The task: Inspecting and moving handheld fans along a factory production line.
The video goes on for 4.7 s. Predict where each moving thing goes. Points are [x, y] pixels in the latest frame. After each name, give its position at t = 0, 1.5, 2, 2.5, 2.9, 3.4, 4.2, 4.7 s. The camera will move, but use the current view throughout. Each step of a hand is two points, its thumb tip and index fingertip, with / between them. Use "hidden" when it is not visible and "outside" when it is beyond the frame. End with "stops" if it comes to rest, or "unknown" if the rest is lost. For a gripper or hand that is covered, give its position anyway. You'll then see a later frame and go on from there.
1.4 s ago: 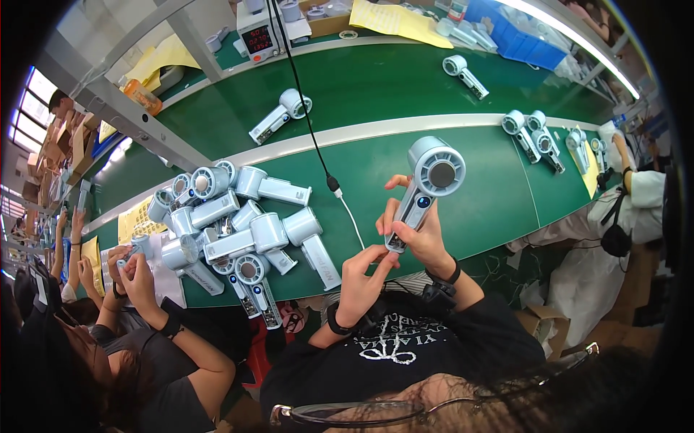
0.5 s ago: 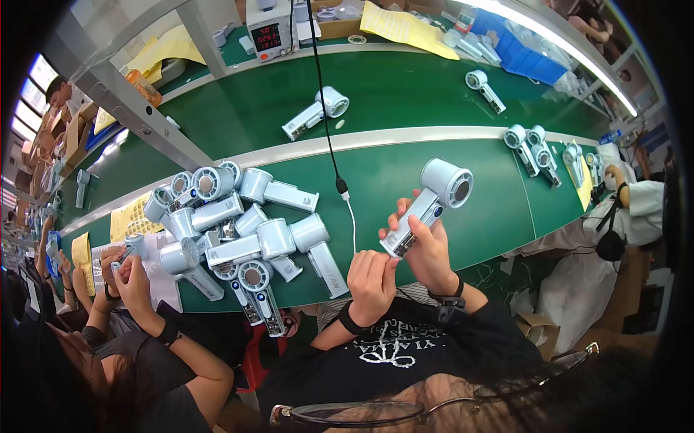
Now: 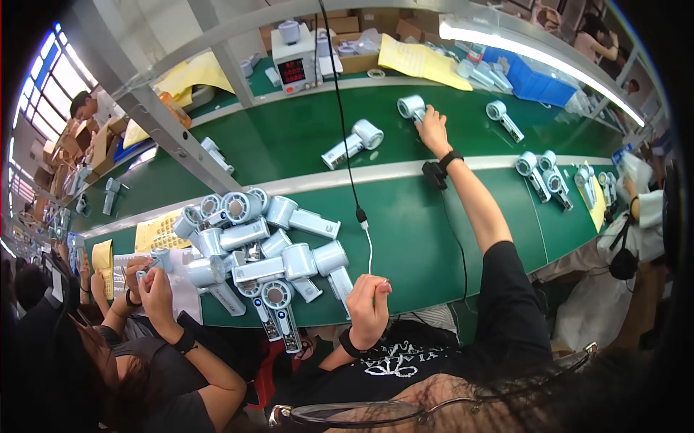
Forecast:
light blue handheld fan: [418, 113] [492, 134] stops
light blue handheld fan: [352, 144] [447, 238] [446, 232] [451, 238] [452, 239] [446, 244] [422, 112] [439, 123]
light blue handheld fan: [217, 155] [217, 155] [217, 155] [217, 155] [217, 155] [217, 155] [217, 155] [324, 127]
left hand: [384, 279]/[384, 287] [396, 277]/[397, 276] [400, 279]/[402, 283] [407, 289]/[407, 288] [408, 291]/[408, 286] [414, 303]/[417, 301] [410, 288]/[410, 291] [393, 280]/[392, 284]
right hand: [411, 120]/[424, 101] [454, 236]/[480, 200] [429, 259]/[479, 202] [430, 264]/[476, 206] [431, 267]/[477, 206] [424, 273]/[468, 207] [420, 129]/[426, 91] [330, 142]/[335, 115]

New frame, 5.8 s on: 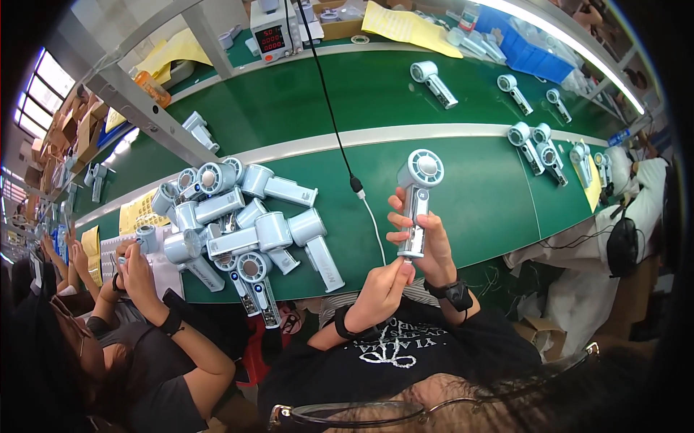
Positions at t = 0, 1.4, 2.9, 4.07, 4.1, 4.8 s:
light blue handheld fan: [418, 199] [456, 201] [415, 156] [476, 77] stops
light blue handheld fan: [201, 131] [201, 131] [201, 131] [287, 112] [286, 116] [417, 187]
left hand: [409, 267]/[406, 277] [408, 268]/[405, 278] [388, 256]/[389, 259] [368, 253]/[373, 258] [368, 253]/[373, 257] [411, 251]/[411, 250]
right hand: [419, 218]/[397, 191] [418, 230]/[411, 189] [431, 175]/[426, 155] [306, 122]/[311, 105] [312, 123]/[317, 105] [426, 201]/[400, 177]

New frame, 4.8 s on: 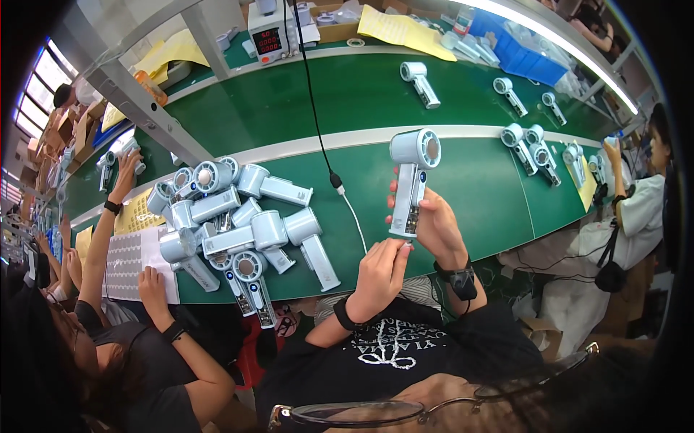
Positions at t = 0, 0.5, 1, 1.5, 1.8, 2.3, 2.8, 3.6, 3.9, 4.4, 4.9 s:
light blue handheld fan: [412, 179] [419, 185] [424, 187] [420, 194] [418, 195] [420, 196] [438, 179] [469, 81] stops
light blue handheld fan: hidden [230, 114] [230, 114] [230, 114] [230, 114] [230, 114] [230, 114] [230, 114] [250, 111] [373, 117] [421, 183]
left hand: [406, 249]/[405, 248] [391, 246]/[389, 248] [391, 250]/[388, 251] [396, 258]/[392, 253] [395, 259]/[391, 254] [396, 262]/[392, 255] [394, 251]/[389, 246] [359, 247]/[360, 246] [350, 245]/[354, 244] [363, 244]/[364, 238] [399, 249]/[399, 245]
right hand: [420, 200]/[395, 177] [401, 213]/[401, 177] [397, 220]/[405, 185] [419, 209]/[403, 192] [392, 229]/[401, 195] [396, 223]/[406, 190] [462, 174]/[455, 153] [306, 96]/[318, 73] [265, 127]/[275, 112] [376, 143]/[372, 125] [426, 204]/[403, 176]

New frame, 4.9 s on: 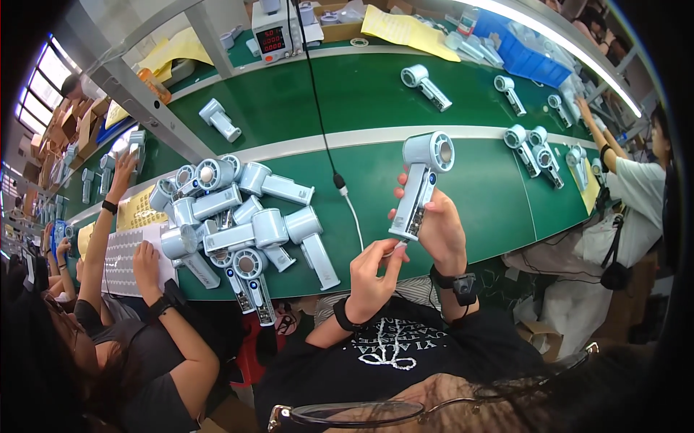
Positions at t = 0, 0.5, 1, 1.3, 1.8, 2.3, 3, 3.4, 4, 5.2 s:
light blue handheld fan: [421, 182] [423, 190] [430, 195] [428, 196] [423, 195] [423, 194] [365, 64] [464, 79] stops
light blue handheld fan: [220, 119] [220, 119] [220, 119] [220, 119] [220, 119] [220, 119] [220, 119] [296, 85] [339, 95] [408, 185]
left hand: [399, 248]/[399, 244] [388, 249]/[389, 244] [384, 252]/[385, 246] [385, 256]/[385, 250] [387, 257]/[385, 255] [391, 260]/[386, 261] [371, 249]/[367, 249] [365, 242]/[361, 241] [373, 243]/[371, 242] [380, 248]/[379, 249]
right hand: [427, 203]/[405, 175] [417, 212]/[406, 180] [399, 228]/[414, 187] [399, 232]/[411, 187] [398, 231]/[403, 188] [435, 193]/[415, 169] [383, 91]/[391, 66] [317, 112]/[326, 91] [386, 148]/[373, 131] [387, 223]/[411, 180]

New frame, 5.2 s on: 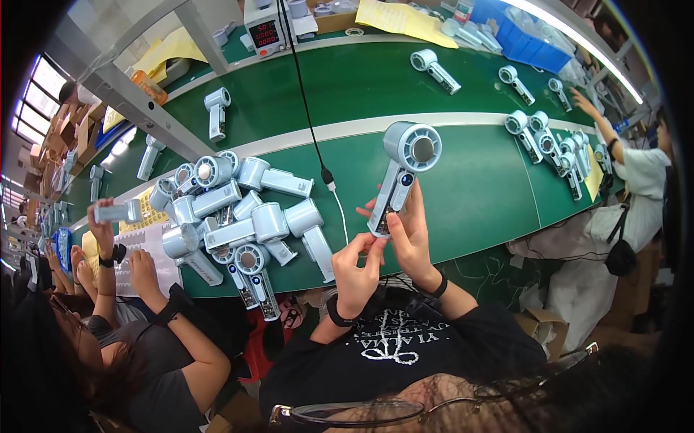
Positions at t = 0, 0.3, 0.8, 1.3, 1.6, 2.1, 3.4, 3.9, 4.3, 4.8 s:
light blue handheld fan: [401, 175] [415, 174] [414, 173] [415, 172] [483, 160] [404, 76] [467, 66] stops
light blue handheld fan: [217, 113] [217, 113] [217, 113] [217, 113] [217, 113] [217, 113] [405, 122] [409, 178] [419, 178] [427, 177]
left hand: [381, 239]/[381, 240] [382, 243]/[381, 240] [383, 245]/[381, 239] [384, 243]/[380, 238] [381, 250]/[377, 248] [376, 243]/[370, 241] [392, 237]/[386, 234] [402, 238]/[397, 235] [391, 244]/[388, 242] [393, 246]/[388, 241]
right hand: [387, 214]/[410, 169] [393, 218]/[429, 165] [391, 219]/[432, 164] [401, 208]/[423, 164] [493, 153]/[482, 136] [399, 81]/[413, 60] [420, 151]/[408, 132] [412, 192]/[394, 179] [391, 216]/[400, 182] [392, 219]/[407, 181]

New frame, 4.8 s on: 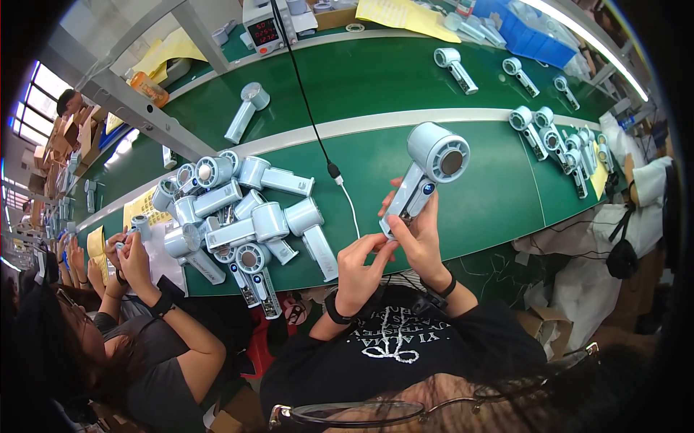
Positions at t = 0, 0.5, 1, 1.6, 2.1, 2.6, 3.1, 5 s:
light blue handheld fan: [423, 178] [416, 178] [401, 175] [426, 98] [381, 55] stops
light blue handheld fan: [247, 111] [247, 111] [247, 111] [247, 111] [247, 111] [294, 76] [365, 149] [399, 174]
left hand: [393, 245]/[388, 240] [389, 246]/[383, 241] [384, 242]/[380, 239] [373, 244]/[368, 239] [363, 235]/[359, 230] [366, 239]/[363, 234] [396, 236]/[397, 233] [393, 247]/[393, 248]
right hand: [391, 219]/[407, 179] [389, 221]/[437, 167] [407, 190]/[443, 153] [445, 75]/[434, 70] [349, 65]/[346, 44] [330, 101]/[335, 83] [405, 177]/[395, 151] [390, 219]/[401, 170]

